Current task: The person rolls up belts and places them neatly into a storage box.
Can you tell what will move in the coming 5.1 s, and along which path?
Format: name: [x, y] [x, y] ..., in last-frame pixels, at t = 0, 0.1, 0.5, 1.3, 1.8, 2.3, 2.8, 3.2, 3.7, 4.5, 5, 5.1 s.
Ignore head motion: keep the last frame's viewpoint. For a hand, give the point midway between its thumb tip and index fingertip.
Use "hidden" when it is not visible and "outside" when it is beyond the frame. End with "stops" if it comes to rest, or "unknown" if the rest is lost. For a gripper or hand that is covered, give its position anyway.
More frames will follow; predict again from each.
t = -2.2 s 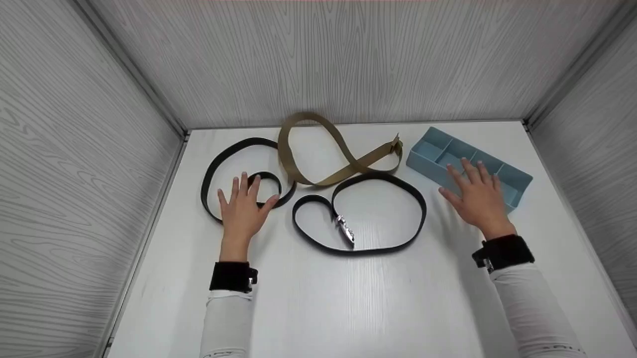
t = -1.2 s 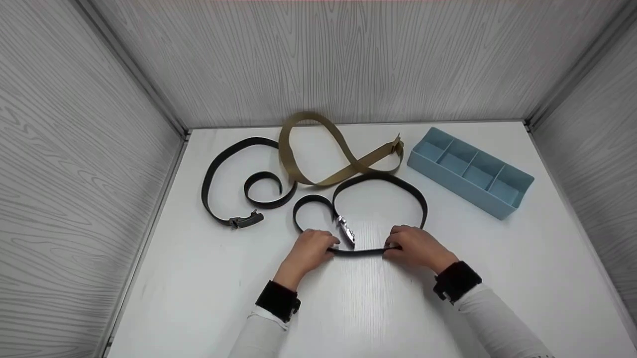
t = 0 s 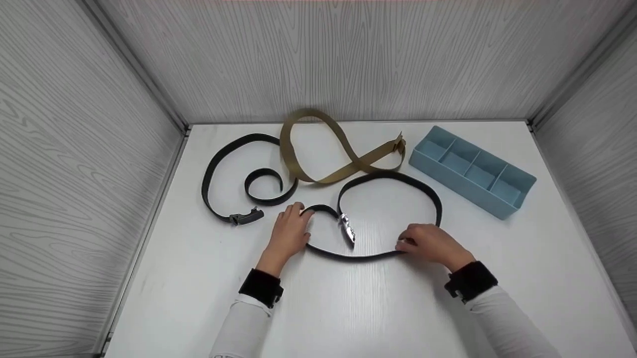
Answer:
black belt with silver buckle: [370, 219] [370, 218] [370, 220] [378, 217] [377, 215] [372, 213] [377, 215] [378, 215] [384, 212] [388, 208] stops
left hand: [307, 217] [306, 210] [314, 207] [326, 211] [350, 216] [309, 198] [320, 204] [346, 212] [338, 223] [337, 233] stops
right hand: [393, 241] [381, 240] [365, 254] [420, 215] [421, 218] [417, 223] [394, 244] [379, 263] [389, 250] [403, 228] [392, 234] [382, 236]

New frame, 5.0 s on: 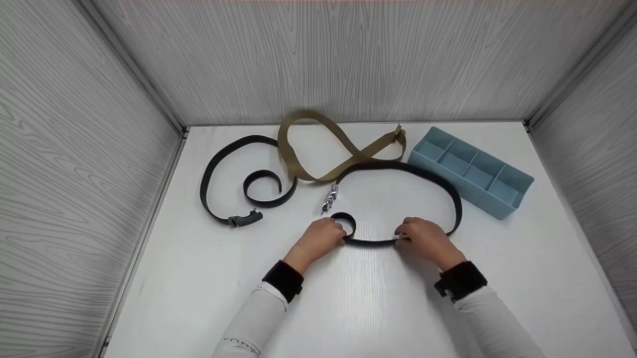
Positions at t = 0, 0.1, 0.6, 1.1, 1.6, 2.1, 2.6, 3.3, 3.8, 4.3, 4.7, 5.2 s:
black belt with silver buckle: [388, 209] [388, 208] [387, 208] [387, 208] [384, 209] [384, 210] [381, 210] [378, 209] [376, 210] stops
left hand: [338, 236] [337, 236] [338, 236] [339, 236] [335, 225] [339, 224] [335, 226] [333, 227] [334, 226] [333, 226] [342, 220] [335, 223]
right hand: [391, 235] [381, 237] [350, 234] [353, 237] [350, 240] [359, 245] [349, 243] stops

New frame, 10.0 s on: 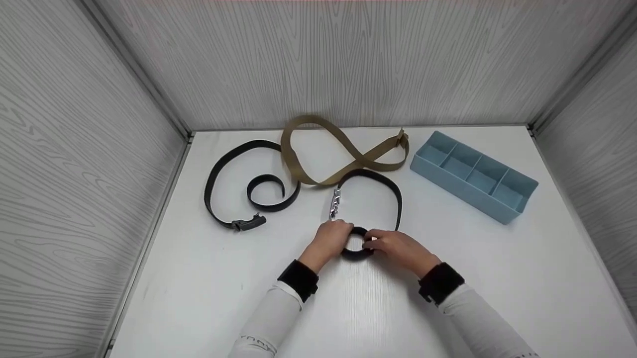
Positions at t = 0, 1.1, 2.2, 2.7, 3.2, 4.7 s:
black belt with silver buckle: [363, 219] [360, 224] [361, 225] [359, 226] [360, 227] [355, 230]

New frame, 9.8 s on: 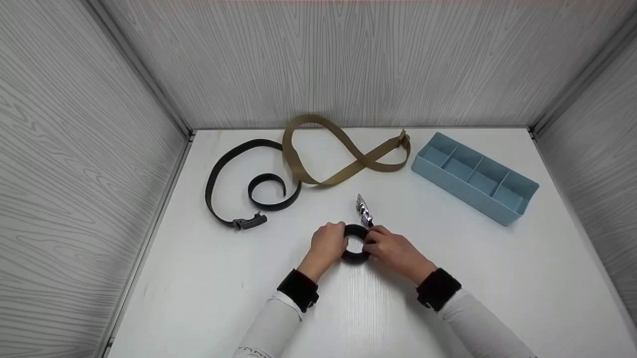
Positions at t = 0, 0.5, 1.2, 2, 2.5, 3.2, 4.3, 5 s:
black belt with silver buckle: [356, 240] [355, 240] [354, 241] [361, 246] [373, 227] [376, 223] [395, 226] [488, 172]
left hand: [339, 231] [342, 225] [338, 231] [350, 238] [360, 217] [358, 208] [359, 216] [341, 231]
right hand: [363, 249] [361, 249] [361, 251] [369, 239] [377, 221] [379, 215] [395, 213] [492, 159]

